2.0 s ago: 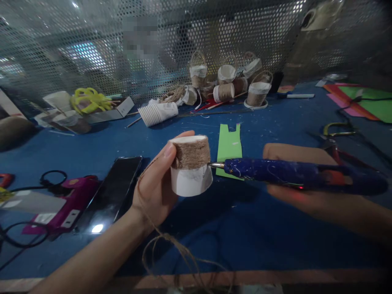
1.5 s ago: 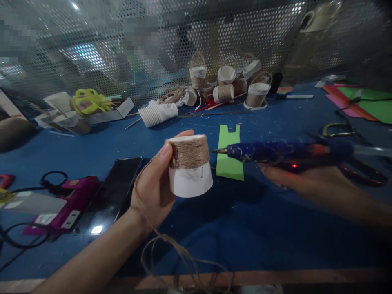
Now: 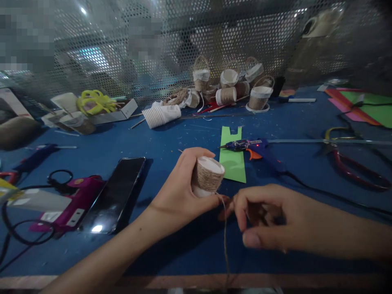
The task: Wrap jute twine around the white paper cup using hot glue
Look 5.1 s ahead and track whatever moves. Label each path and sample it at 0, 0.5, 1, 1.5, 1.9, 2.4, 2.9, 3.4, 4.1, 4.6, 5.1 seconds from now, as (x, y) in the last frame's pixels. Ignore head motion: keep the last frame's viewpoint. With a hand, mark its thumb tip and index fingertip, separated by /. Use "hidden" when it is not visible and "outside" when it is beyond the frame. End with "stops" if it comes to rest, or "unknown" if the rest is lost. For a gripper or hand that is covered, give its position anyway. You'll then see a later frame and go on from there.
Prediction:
white paper cup wrapped in twine: (208, 176) (208, 179) (209, 182) (211, 183) (213, 186) (214, 187) (215, 188) (215, 189) (216, 181) (221, 175) (219, 178)
jute twine strand: (225, 233) (261, 237) (258, 232) (256, 232) (256, 232) (256, 234) (257, 234) (257, 235) (252, 231) stops
left hand: (227, 196)/(213, 159) (228, 206)/(214, 162) (229, 202)/(214, 161) (229, 204)/(216, 160) (230, 210)/(219, 162) (232, 212)/(220, 163) (233, 213)/(223, 163) (232, 214)/(224, 164) (239, 208)/(221, 153) (231, 194)/(224, 152) (226, 194)/(219, 149)
right hand: (237, 246)/(239, 231) (232, 211)/(235, 204) (230, 198)/(242, 202) (231, 196)/(241, 200) (232, 194)/(241, 201) (232, 193)/(236, 200) (231, 195)/(234, 200) (228, 198)/(238, 200) (229, 194)/(237, 195) (230, 187)/(234, 187) (229, 191)/(234, 192)

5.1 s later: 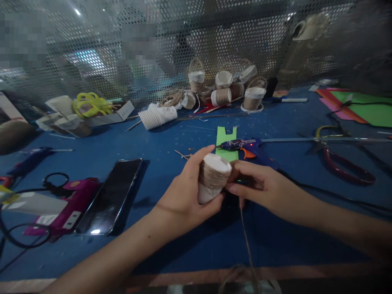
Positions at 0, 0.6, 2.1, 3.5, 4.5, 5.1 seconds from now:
white paper cup wrapped in twine: (213, 177) (212, 179) (210, 169) (212, 188) (212, 195) (217, 204)
blue hot glue gun: (250, 148) (250, 148) (250, 148) (254, 130) (250, 148) (247, 144)
jute twine strand: (244, 229) (244, 228) (243, 228) (200, 229) (193, 236) (195, 237)
notched green paper piece: (227, 151) (227, 151) (227, 151) (228, 147) (229, 150) (226, 159)
left hand: (221, 193)/(213, 149) (229, 196)/(215, 156) (217, 183)/(208, 137) (210, 158)/(216, 165) (212, 165)/(218, 165) (224, 171)/(225, 175)
right hand: (223, 190)/(228, 190) (226, 190)/(232, 194) (226, 189)/(231, 192) (257, 136)/(259, 136) (256, 154)/(265, 153) (251, 150)/(254, 151)

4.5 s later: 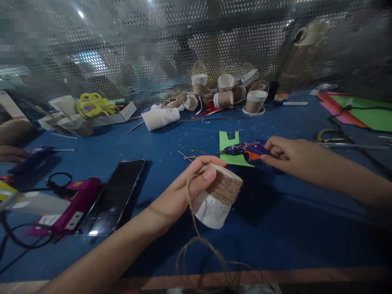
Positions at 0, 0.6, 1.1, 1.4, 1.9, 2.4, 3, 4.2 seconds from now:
white paper cup wrapped in twine: (217, 197) (222, 206) (208, 177) (202, 171) (199, 169) (198, 169) (196, 167) (196, 165)
blue hot glue gun: (254, 150) (250, 147) (275, 116) (269, 131) (286, 163) (279, 170) (278, 169) (285, 170)
jute twine strand: (200, 238) (201, 239) (193, 224) (191, 221) (190, 222) (190, 223) (192, 224) (187, 226)
notched green paper piece: (233, 152) (230, 161) stops
left hand: (218, 167)/(223, 167) (229, 173)/(229, 177) (205, 153)/(208, 155) (200, 150)/(203, 150) (202, 150)/(203, 152) (203, 153)/(199, 150) (204, 153)/(193, 144) (202, 153)/(197, 146)
right hand: (259, 156)/(268, 156) (254, 152)/(257, 154) (266, 133)/(269, 136) (254, 149)/(248, 156) (246, 177)/(248, 168) (248, 179)/(258, 181) (251, 176)/(265, 181) (253, 176)/(266, 181)

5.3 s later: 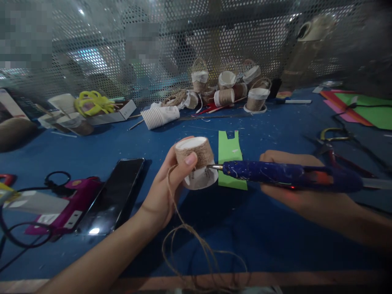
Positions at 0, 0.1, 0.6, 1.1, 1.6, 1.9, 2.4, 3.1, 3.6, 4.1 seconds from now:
jute twine strand: (185, 226) (185, 226) (185, 224) (182, 226) (181, 226) (191, 226) (197, 220) (192, 219) (196, 218) (195, 217)
left hand: (198, 151)/(196, 141) (198, 150)/(195, 140) (197, 151)/(196, 140) (194, 149)/(188, 136) (191, 144)/(193, 139) (194, 146)/(193, 141) (190, 148)/(193, 141) (185, 142)/(194, 138) (191, 145)/(196, 139) (190, 146)/(188, 136)

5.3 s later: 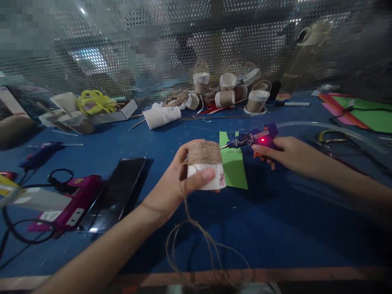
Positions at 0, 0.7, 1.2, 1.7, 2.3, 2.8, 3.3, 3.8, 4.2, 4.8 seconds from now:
white paper cup wrapped in twine: (205, 166) (211, 167) (217, 165) (220, 167) (215, 175) (216, 177) (215, 176) (217, 177) stops
blue hot glue gun: (259, 139) (253, 149) stops
jute twine strand: (192, 221) (189, 236) (201, 231) (225, 231) (240, 232) stops
left hand: (220, 166)/(206, 144) (214, 178)/(216, 139) (219, 177)/(223, 143) (219, 179)/(224, 144) (225, 190)/(216, 157) (230, 195)/(217, 160) (232, 194)/(216, 159) (233, 200)/(217, 159) (234, 202)/(219, 160) (235, 205)/(219, 160)
right hand: (247, 150)/(263, 161) (247, 246)/(245, 222) (241, 243)/(218, 210) (238, 246)/(224, 232) (229, 204)/(255, 228) (228, 198)/(254, 223) (228, 194)/(252, 218) stops

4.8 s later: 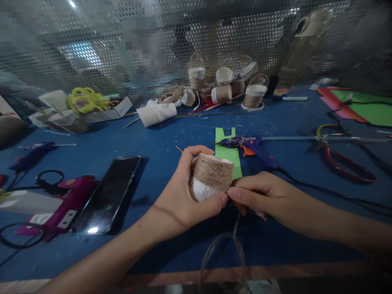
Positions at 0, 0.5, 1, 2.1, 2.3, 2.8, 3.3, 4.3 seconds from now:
jute twine strand: (235, 231) (235, 230) (238, 231) (242, 226) (245, 226) (245, 226) (243, 226) (241, 219)
left hand: (230, 204)/(213, 158) (231, 201)/(213, 158) (233, 205)/(214, 157) (230, 208)/(213, 156) (229, 206)/(212, 155) (230, 210)/(213, 157) (229, 206)/(213, 156) (229, 199)/(214, 149)
right hand: (224, 192)/(246, 218) (225, 193)/(246, 217) (227, 197)/(247, 218) (227, 194)/(248, 216) (227, 193)/(247, 214) (227, 192)/(245, 213) (228, 191)/(237, 210) (225, 182)/(233, 195)

